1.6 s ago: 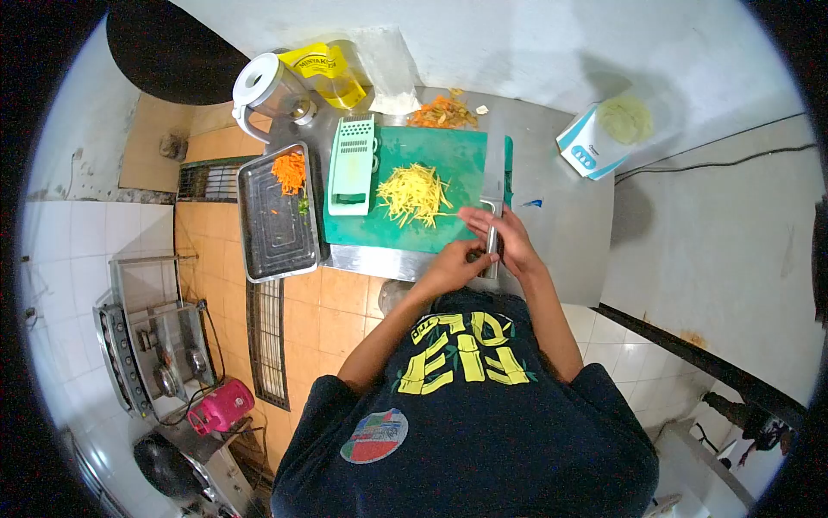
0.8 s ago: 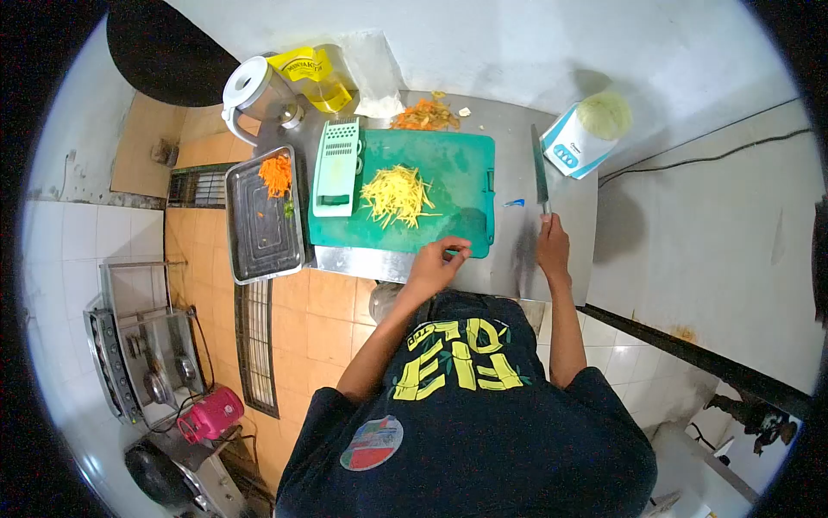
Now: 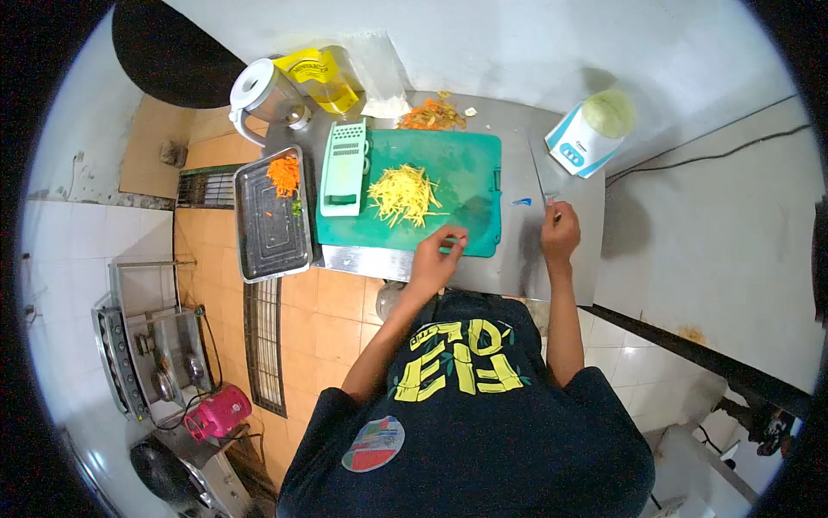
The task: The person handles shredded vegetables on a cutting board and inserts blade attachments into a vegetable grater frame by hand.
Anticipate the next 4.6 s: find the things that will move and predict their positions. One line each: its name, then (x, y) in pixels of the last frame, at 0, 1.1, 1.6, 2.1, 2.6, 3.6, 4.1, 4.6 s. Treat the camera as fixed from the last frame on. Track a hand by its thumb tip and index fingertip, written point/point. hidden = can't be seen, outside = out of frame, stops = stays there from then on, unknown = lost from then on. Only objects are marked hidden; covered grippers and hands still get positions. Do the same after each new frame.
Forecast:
mint green grater frame: (344, 168) (344, 168) (347, 165) (343, 167) (329, 184) (321, 159) stops
left hand: (465, 244)/(464, 233) (353, 197)/(332, 171) (369, 165)/(338, 131) (348, 157)/(329, 127) (319, 186)/(319, 141) (303, 174)/(304, 146) (297, 172)/(301, 149) (289, 174)/(312, 148)
right hand: (550, 205)/(552, 204) (465, 185)/(466, 166) (461, 219)/(472, 199) (404, 199)/(403, 179) (326, 209)/(353, 158) (332, 213)/(351, 146) (332, 218)/(342, 159) (334, 211)/(347, 154)

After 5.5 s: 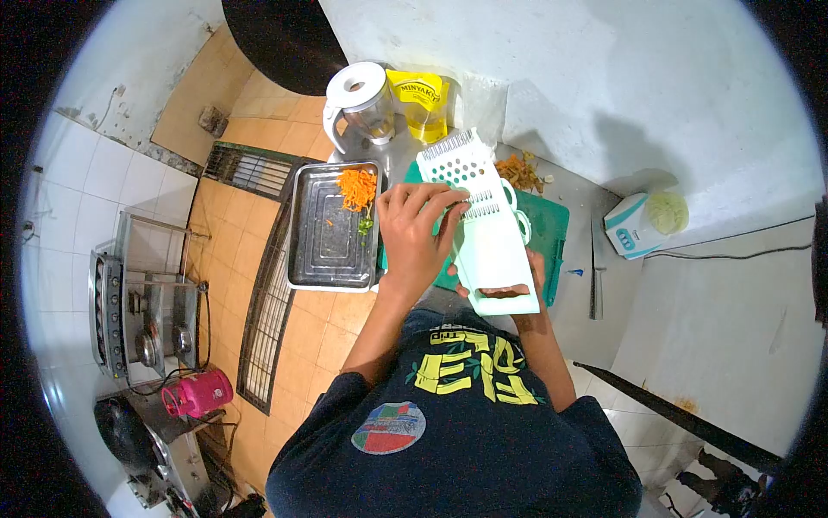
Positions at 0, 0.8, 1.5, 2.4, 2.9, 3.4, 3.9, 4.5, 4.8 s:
mint green grater frame: (483, 223) (482, 219) (481, 229) (492, 253) (483, 242) (473, 229) (454, 222) (447, 223) (445, 224)
left hand: (460, 209)/(461, 198) (460, 205)/(467, 193) (458, 226)/(463, 218) (452, 249)/(450, 219) (445, 239)/(444, 213) (450, 235)/(445, 215) (442, 220)/(439, 210) (436, 213)/(434, 203) (434, 209)/(433, 201)
right hand: (524, 241)/(470, 231) (531, 243)/(473, 226) (526, 260)/(473, 232) (539, 256)/(507, 223) (531, 253)/(495, 223) (526, 252)/(487, 222) (504, 237)/(444, 218) (490, 239)/(438, 229) (478, 240)/(432, 228)

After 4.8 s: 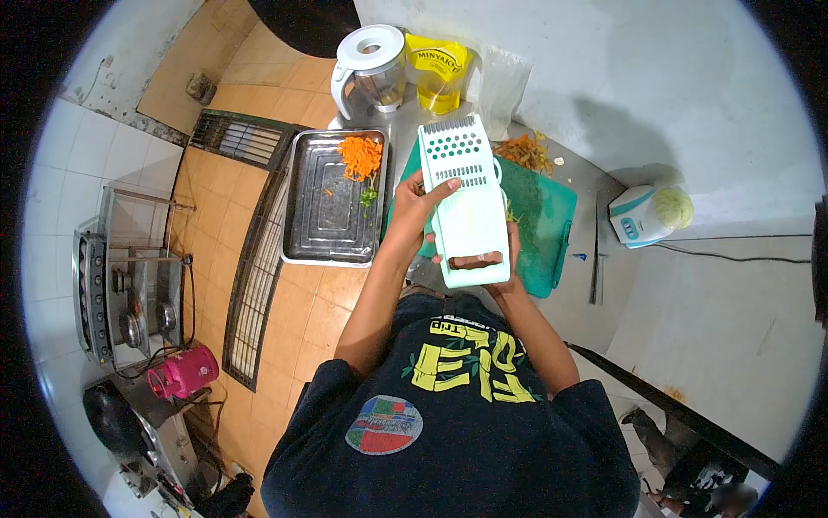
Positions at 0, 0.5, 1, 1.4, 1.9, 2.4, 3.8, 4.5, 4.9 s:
mint green grater frame: (463, 199) (455, 203) (445, 202) (419, 191) (429, 185) (425, 187) (424, 183) (452, 163) (595, 241)
teal vegetable peeler: (563, 254) (563, 254) (563, 254) (563, 254) (563, 254) (563, 254) (563, 250) (588, 266) (626, 275)
left hand: (458, 184)/(455, 175) (446, 177)/(444, 176) (440, 197)/(434, 190) (403, 184)/(398, 169) (415, 184)/(416, 159) (468, 221)/(480, 203) (425, 238)/(418, 211) (456, 203)/(446, 195) (599, 287)/(605, 267)
right hand: (500, 220)/(452, 204) (488, 215)/(445, 209) (471, 211)/(439, 212) (465, 222)/(459, 212) (472, 243)/(492, 199) (491, 224)/(493, 207) (550, 267)/(568, 252) (586, 273)/(594, 258) (624, 284)/(631, 268)

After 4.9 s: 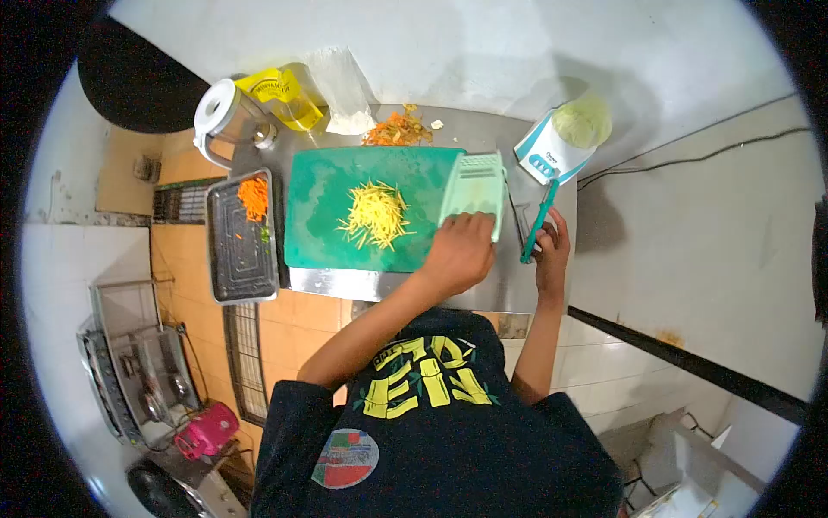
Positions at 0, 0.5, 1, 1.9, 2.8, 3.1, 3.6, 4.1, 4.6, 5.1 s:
mint green grater frame: (474, 197) (504, 204) stops
pile of yellow vegetable shreds: (376, 214) (376, 214) (376, 214) (376, 214) (368, 211) (360, 211) (368, 213) (369, 216) (361, 214) (357, 214)
left hand: (491, 248)/(490, 222) (516, 262)/(522, 242) (333, 258)/(332, 242) (322, 252)/(330, 236) (330, 235)/(326, 207) (343, 223)/(342, 195) (360, 215)/(357, 192) (357, 210)/(358, 196) (338, 211)/(340, 197) (344, 200)/(335, 189)
right hand: (538, 233)/(547, 211) (541, 244)/(552, 220) (534, 227)/(543, 206) (405, 246)/(404, 228) (370, 219)/(378, 192) (370, 215)/(375, 192) (380, 222)/(383, 194) (376, 208)/(375, 192) (382, 199)/(377, 185) (390, 196)/(380, 187)

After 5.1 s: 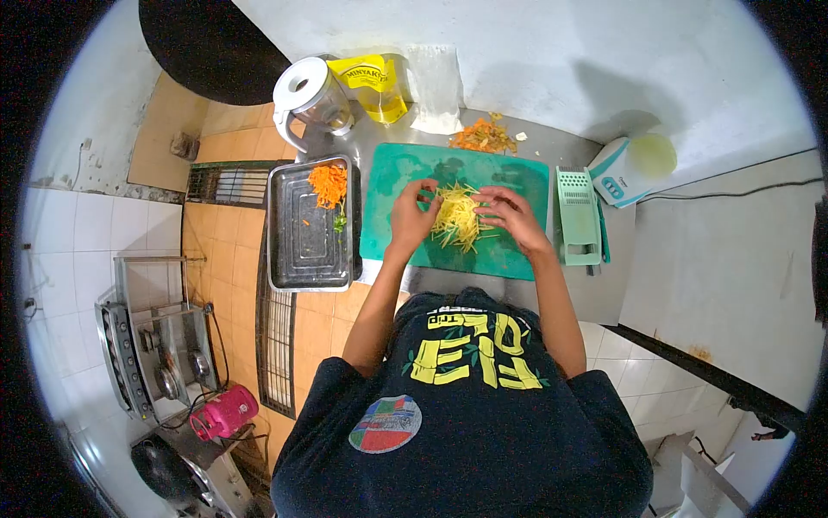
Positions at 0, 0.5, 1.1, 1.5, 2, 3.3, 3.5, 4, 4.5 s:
mint green grater frame: (580, 215) (580, 215) (580, 215) (577, 211) (576, 211) (571, 200) (572, 201) (585, 202) (592, 203)
pile of yellow vegetable shreds: (457, 215) (461, 214) (463, 213) (480, 204) stops
left hand: (442, 199)/(433, 187) (443, 214)/(438, 207) (441, 231)/(442, 196) (447, 237)/(445, 214) (470, 248)/(468, 226) (548, 210)/(539, 198) (549, 210)/(543, 200) (540, 207)/(539, 199) (547, 213)/(546, 200)
right hand: (492, 202)/(480, 192) (479, 220)/(480, 207) (494, 218)/(490, 189) (565, 241)/(588, 212) (567, 241)/(594, 209) (613, 242)/(565, 205) (615, 244)/(568, 206) (621, 247)/(581, 204) (629, 250)/(589, 202)

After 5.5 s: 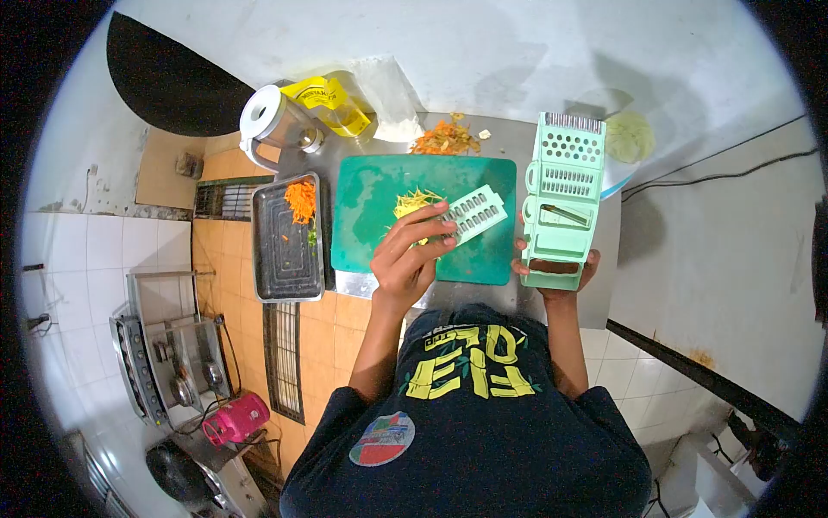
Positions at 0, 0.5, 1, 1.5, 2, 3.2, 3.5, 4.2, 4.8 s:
mint green grater frame: (563, 199) (560, 205) (547, 202) (537, 201) (533, 198) (496, 205) (508, 203) (491, 251) (472, 243)
mint green blade insert: (468, 216) (484, 236) (466, 233) (464, 221) (466, 226) (493, 227) (505, 227) hidden hidden
left hand: (445, 236)/(447, 242) (461, 264)/(456, 267) (443, 231)/(439, 225) (448, 223)/(441, 211) (452, 228)/(448, 214) (469, 222)/(438, 186) (481, 216)/(453, 169) (446, 217)/(444, 194) (415, 239)/(413, 217)
right hand: (597, 253)/(548, 198) (594, 259)/(540, 202) (587, 258)/(530, 200) (580, 252)/(524, 201) (576, 247)/(518, 201) (541, 255)/(490, 222) (553, 259)/(496, 219) (527, 306)/(515, 261) (502, 290)/(516, 247)

